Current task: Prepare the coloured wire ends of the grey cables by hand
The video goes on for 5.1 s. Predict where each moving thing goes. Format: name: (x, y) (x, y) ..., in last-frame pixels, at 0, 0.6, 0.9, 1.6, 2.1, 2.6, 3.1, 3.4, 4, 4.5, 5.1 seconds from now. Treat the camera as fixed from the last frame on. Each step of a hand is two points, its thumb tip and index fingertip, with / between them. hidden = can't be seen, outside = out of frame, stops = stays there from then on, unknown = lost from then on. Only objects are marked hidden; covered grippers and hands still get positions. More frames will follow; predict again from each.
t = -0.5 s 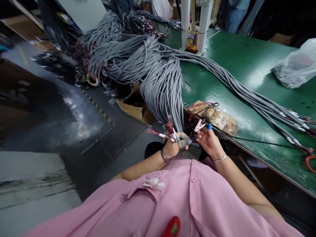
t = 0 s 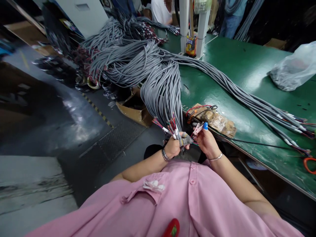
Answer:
left hand: (191, 139)/(189, 142) (193, 139)/(191, 142) (190, 141)/(188, 142) (190, 143)/(188, 146) (190, 143)/(188, 146) (191, 143)/(187, 149) (191, 137)/(190, 145) (192, 137)/(190, 145) (188, 138)/(188, 144) stops
right hand: (204, 124)/(197, 128) (205, 123)/(198, 128) (207, 124)/(198, 128) (195, 140)/(193, 138) (193, 141)/(192, 140) (195, 139)/(192, 139) (205, 126)/(197, 131) (203, 123)/(198, 126) stops

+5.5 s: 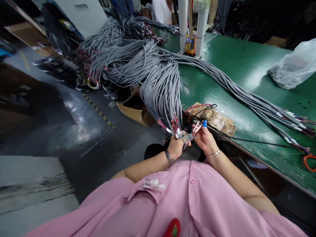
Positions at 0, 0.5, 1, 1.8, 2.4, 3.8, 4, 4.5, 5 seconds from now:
left hand: (191, 135)/(188, 141) (190, 141)/(187, 147) (191, 143)/(189, 148) (192, 135)/(189, 142) (190, 136)/(189, 143) (189, 141)/(188, 146) (188, 139)/(188, 144) stops
right hand: (202, 122)/(197, 125) (194, 139)/(192, 139) (193, 142)/(191, 140) (205, 125)/(197, 129) (206, 123)/(196, 128) (189, 137)/(190, 139) (190, 137)/(191, 139) (191, 138)/(192, 140) (192, 142)/(194, 144)

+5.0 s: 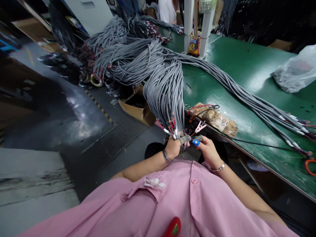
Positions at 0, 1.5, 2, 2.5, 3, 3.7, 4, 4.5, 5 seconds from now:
right hand: (194, 142)/(196, 144) (206, 125)/(200, 127) (205, 124)/(200, 127) (206, 125)/(200, 127) (206, 122)/(198, 125) (206, 125)/(200, 127) (208, 124)/(199, 126) (207, 124)/(199, 126) (206, 124)/(199, 127)

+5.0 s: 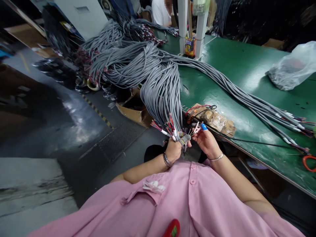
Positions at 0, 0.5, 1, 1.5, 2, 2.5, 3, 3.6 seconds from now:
bunch of grey cables with coloured wire ends: (173, 133) (176, 134) (172, 135) (178, 137) (176, 133) (179, 133) (171, 135) (163, 130)
left hand: (190, 136)/(187, 141) (191, 135)/(190, 143) (188, 137)/(188, 142) (194, 145)/(191, 150) (192, 137)/(192, 141) (194, 138)/(192, 146) (185, 137)/(188, 136) (178, 137)/(182, 132)
right hand: (203, 125)/(197, 128) (202, 123)/(198, 125) (200, 137)/(195, 138) (191, 139)/(192, 142) (204, 125)/(197, 130) (205, 124)/(197, 128) (203, 132)/(199, 134) (188, 146)/(188, 144)

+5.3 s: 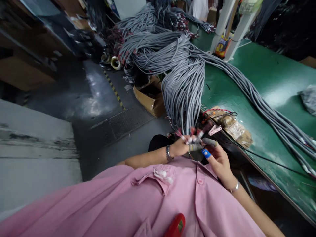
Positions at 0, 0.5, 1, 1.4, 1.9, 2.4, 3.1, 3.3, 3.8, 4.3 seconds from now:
bunch of grey cables with coloured wire ends: (189, 135) (172, 127) (182, 131) (172, 124) (191, 131) (196, 138) (192, 133) stops
left hand: (200, 148)/(201, 146) (177, 126)/(182, 123) unknown
right hand: (205, 153)/(204, 143) (195, 151)/(193, 147) (194, 146)/(194, 142) (200, 151)/(198, 148) (199, 152)/(197, 147) (209, 145)/(208, 146) (210, 144)/(207, 146) (208, 144)/(206, 146) (208, 146)/(206, 147) (218, 140)/(211, 140)

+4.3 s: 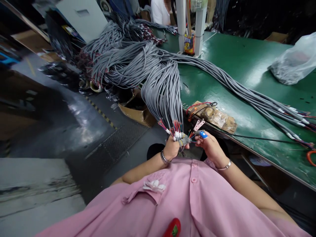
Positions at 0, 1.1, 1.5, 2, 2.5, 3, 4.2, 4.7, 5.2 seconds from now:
bunch of grey cables with coloured wire ends: (176, 134) (182, 125) (180, 128) (178, 128) (178, 129) (177, 130) stops
left hand: (189, 138)/(188, 143) (191, 134)/(190, 136) (191, 138)/(190, 139) (190, 136)/(190, 138) (191, 137)/(190, 141) (190, 136)/(190, 140) (191, 136)/(191, 139) (192, 135)/(193, 138) (192, 136)/(192, 141)
right hand: (202, 133)/(197, 135) (204, 120)/(198, 124) (206, 121)/(199, 124) (204, 121)/(196, 124) (207, 120)/(198, 124) (202, 122)/(196, 125) (203, 122)/(198, 124) (205, 120)/(199, 125) (207, 120)/(199, 123)

